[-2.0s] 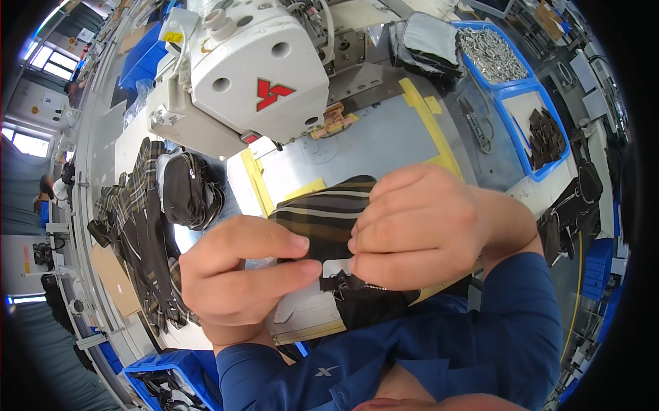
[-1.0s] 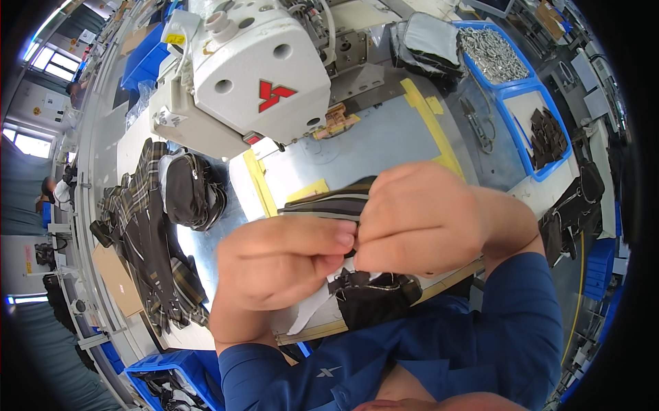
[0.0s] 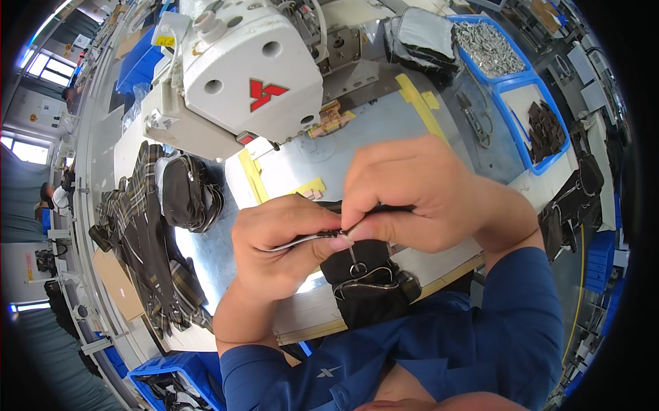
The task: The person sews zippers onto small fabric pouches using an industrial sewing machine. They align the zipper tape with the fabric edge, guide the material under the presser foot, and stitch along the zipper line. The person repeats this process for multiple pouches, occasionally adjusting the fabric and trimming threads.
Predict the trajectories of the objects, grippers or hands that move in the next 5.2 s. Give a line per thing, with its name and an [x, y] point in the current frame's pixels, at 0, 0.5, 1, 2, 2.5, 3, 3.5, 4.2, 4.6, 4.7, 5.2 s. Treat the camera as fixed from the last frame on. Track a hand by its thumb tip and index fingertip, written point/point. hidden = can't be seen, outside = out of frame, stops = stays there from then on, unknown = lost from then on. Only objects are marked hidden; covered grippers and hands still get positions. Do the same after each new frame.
black zippered pouch panel: [358, 265] [353, 263] [358, 261] [353, 238] [368, 222] [373, 217] [378, 217] [378, 221] stops
plaid fabric piece: [333, 208] [330, 189] [331, 185] hidden hidden hidden hidden hidden hidden hidden hidden
left hand: [345, 242]/[339, 222] [349, 221]/[344, 200] [353, 219]/[349, 204] [321, 162]/[320, 158] [343, 159]/[319, 142] [366, 209]/[336, 143] [374, 221]/[342, 149] [373, 220]/[342, 149] unknown
right hand: [353, 241]/[353, 221] [355, 224]/[360, 209] [362, 218]/[370, 208] [333, 171]/[324, 158] [350, 141]/[364, 142] [349, 139]/[364, 133] [355, 151]/[362, 132] [363, 196]/[352, 152] [362, 196]/[349, 153] [362, 196]/[348, 154] [363, 195]/[355, 156]

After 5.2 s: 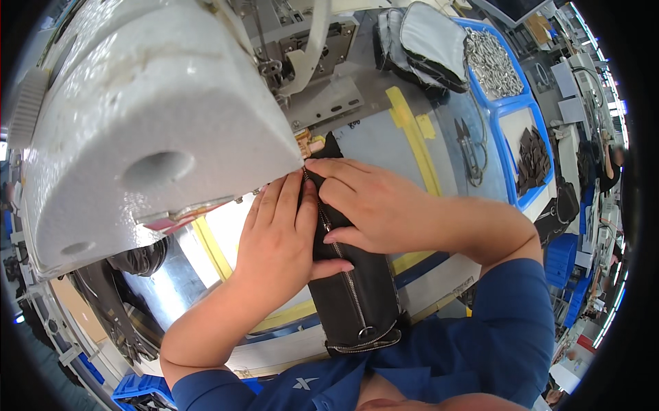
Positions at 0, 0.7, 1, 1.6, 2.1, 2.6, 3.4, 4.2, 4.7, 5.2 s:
black zippered pouch panel: [348, 274] [348, 270] [347, 269] [343, 263] [344, 264] [350, 273] [351, 270] [349, 268] [347, 267] [329, 268]
small dark fabric tab: hidden hidden hidden hidden [512, 128] [314, 160] [310, 172] [303, 167] [310, 173] [289, 173]
left hand: [337, 263]/[307, 185] [341, 260]/[308, 183] [339, 262]/[307, 186] [324, 234]/[305, 178] [330, 236]/[312, 181] [345, 252]/[330, 207] [342, 254]/[334, 218] [333, 234]/[310, 185] [327, 239]/[305, 187] [312, 233]/[283, 188]
right hand: [334, 239]/[327, 194] [342, 234]/[330, 190] [345, 237]/[346, 212] [514, 125]/[519, 122] [516, 131]/[519, 125] [337, 168]/[329, 162] [332, 186]/[320, 176] [332, 188]/[321, 177] [338, 197]/[327, 182] [309, 189]/[307, 177]

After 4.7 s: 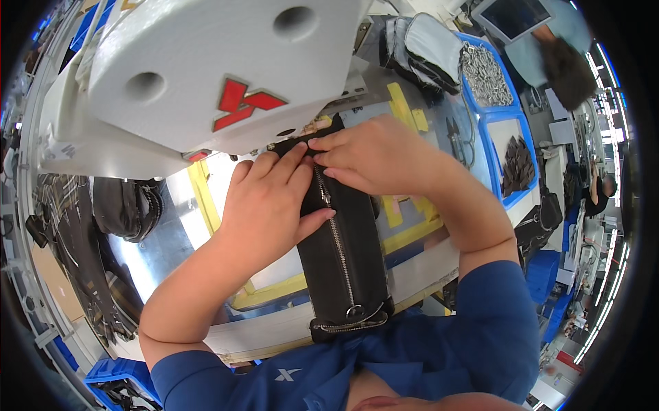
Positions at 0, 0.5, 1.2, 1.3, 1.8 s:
black zippered pouch panel: [340, 244] [322, 244] [321, 245] [318, 244] [316, 249]
small dark fabric tab: [311, 151] [291, 149] [291, 148] [289, 151] [282, 154]
left hand: [322, 215]/[305, 163] [308, 208]/[284, 163] [309, 213]/[282, 167] [308, 214]/[281, 167] [301, 216]/[275, 168]
right hand: [335, 174]/[325, 161] [309, 165]/[307, 155] [312, 169]/[305, 157] [312, 171]/[304, 158] [307, 179]/[292, 158]

